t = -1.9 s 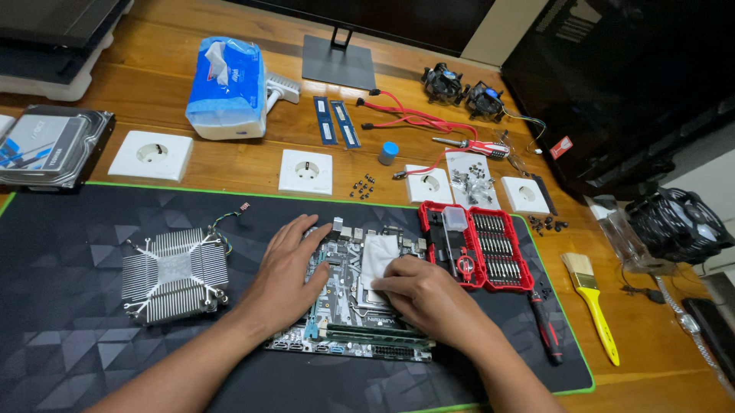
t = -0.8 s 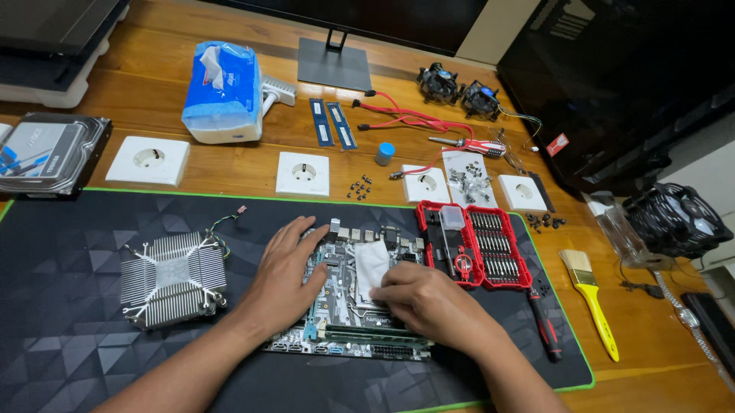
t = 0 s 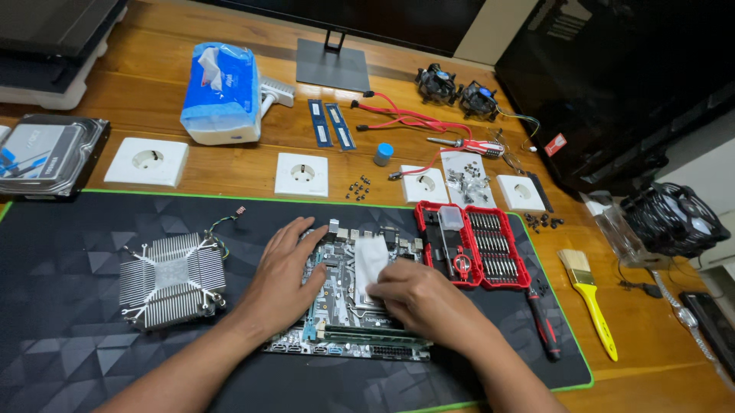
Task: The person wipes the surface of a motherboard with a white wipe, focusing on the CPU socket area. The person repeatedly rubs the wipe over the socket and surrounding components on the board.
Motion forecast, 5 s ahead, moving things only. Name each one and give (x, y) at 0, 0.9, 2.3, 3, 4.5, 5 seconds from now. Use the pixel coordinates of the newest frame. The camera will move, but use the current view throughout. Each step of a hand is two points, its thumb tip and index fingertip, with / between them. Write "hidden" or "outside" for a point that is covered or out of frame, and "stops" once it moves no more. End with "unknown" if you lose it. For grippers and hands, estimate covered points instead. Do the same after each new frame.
grey and white motherboard: (348, 294) (348, 295) (351, 293) (358, 314) stops
left hand: (322, 264)/(326, 227) (321, 265)/(325, 228) (321, 261)/(321, 227) (348, 288)/(354, 254) (342, 287)/(356, 271) (349, 281)/(342, 275)
right hand: (380, 296)/(367, 291) (394, 296)/(381, 290) (415, 260)/(409, 250) (408, 260)/(404, 258) (384, 278)/(393, 254) (390, 285)/(385, 267)

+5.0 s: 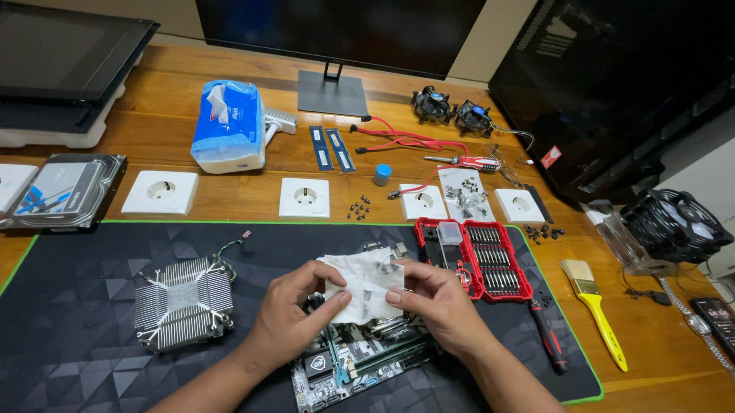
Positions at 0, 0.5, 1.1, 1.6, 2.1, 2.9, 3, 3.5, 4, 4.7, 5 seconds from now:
white wipe: (364, 287) (367, 285) (371, 294) (374, 295) (373, 298) (393, 279) (383, 291) (380, 292) (375, 300) (381, 299) (417, 266)
left hand: (348, 295)/(341, 290) (343, 290)/(335, 278) (339, 289)/(350, 286) (330, 289)/(349, 288) (346, 292)/(343, 290) (327, 274)/(330, 264) (324, 270)/(328, 263) (324, 269)/(329, 263) (326, 271)/(331, 265) (325, 273)/(332, 269) (316, 265)/(323, 256)
right hand: (388, 298)/(384, 281) (391, 292)/(412, 284) (397, 289)/(394, 274) (407, 289)/(396, 284) (393, 301)/(395, 272) (403, 293)/(405, 285) (385, 305)/(393, 302) (395, 307)/(380, 305) (390, 311)/(373, 311) (401, 318)/(382, 318) (428, 270)/(417, 264)

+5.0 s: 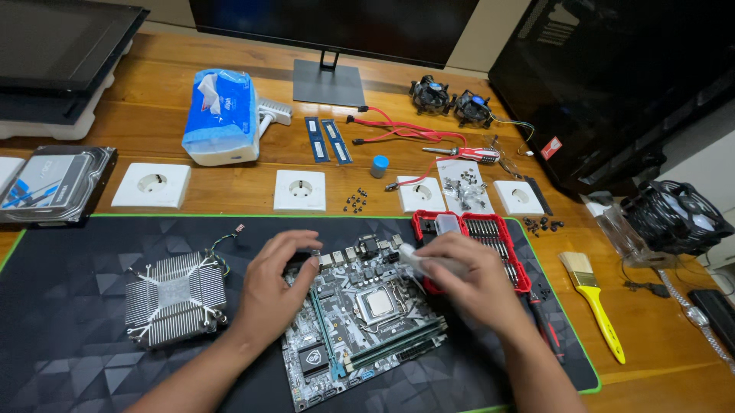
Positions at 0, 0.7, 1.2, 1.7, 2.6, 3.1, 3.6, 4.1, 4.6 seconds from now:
white wipe: (416, 259) (405, 282) (382, 310) (396, 309) (372, 306) (367, 303) (366, 305) (359, 320) (366, 313)
left hand: (313, 259)/(320, 250) (341, 280)/(335, 269) (356, 301)/(357, 296) (366, 320)/(370, 311) (318, 258)/(324, 259) (321, 261)/(329, 265) stops
right hand: (427, 264)/(416, 257) (404, 277)/(408, 268) (374, 305)/(382, 295) (379, 309)/(382, 300) (377, 308)/(372, 309) (377, 307)/(369, 309) (375, 311)/(365, 306) (367, 318)/(356, 323) (373, 312)/(364, 313)

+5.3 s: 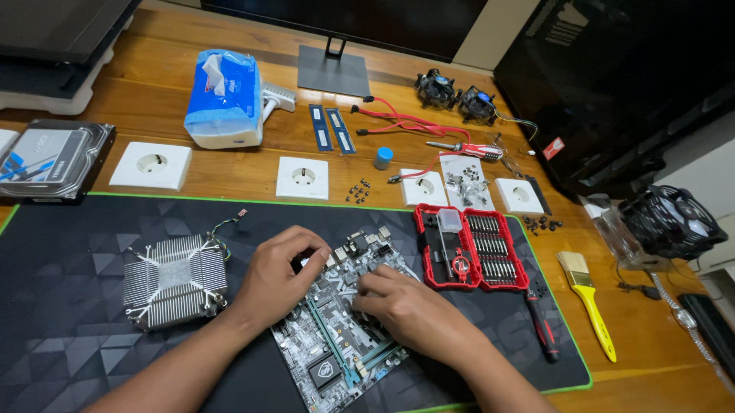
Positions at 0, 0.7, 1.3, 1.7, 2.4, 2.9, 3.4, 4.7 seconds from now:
white wipe: (357, 304) (365, 313) (362, 307) (358, 304) (373, 303) (377, 298) (380, 295) (423, 270)
right hand: (371, 307)/(357, 307) (370, 320)/(373, 329) (374, 306)/(357, 305) (365, 311)/(371, 317) (377, 322)/(375, 324) (379, 304)/(376, 307) (377, 297)/(375, 301) (411, 265)/(407, 256)

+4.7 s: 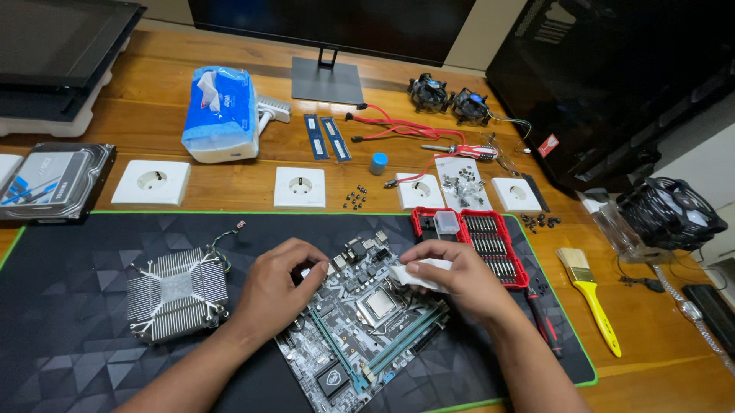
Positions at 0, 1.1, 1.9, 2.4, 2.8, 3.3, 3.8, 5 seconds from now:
white wipe: (420, 273) (396, 294) (380, 310) (392, 316) (386, 314) (380, 298) (373, 304) (378, 295)
right hand: (408, 269)/(404, 259) (393, 296)/(392, 294) (377, 315)/(372, 312) (380, 319)/(387, 321) (379, 318)/(382, 321) (383, 303)/(380, 306) (378, 304)/(371, 312) (380, 297)/(377, 302)

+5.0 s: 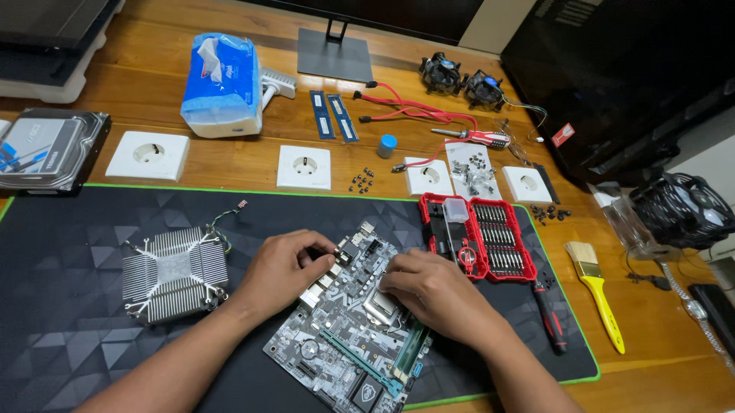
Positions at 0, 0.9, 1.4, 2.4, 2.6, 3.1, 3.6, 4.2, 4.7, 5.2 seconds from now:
white wipe: (385, 283) (387, 282) (386, 286) (376, 300) (396, 298) (418, 278) (422, 264) (391, 279) (387, 285) (384, 292)
right hand: (386, 285)/(383, 290) (390, 287)/(389, 288) (388, 291)/(387, 295) (379, 299)/(374, 306) (381, 297)/(375, 299) (400, 279)/(399, 259) (412, 264)/(408, 259) (399, 286)/(397, 277) (393, 287)/(389, 290) (389, 290)/(388, 294)

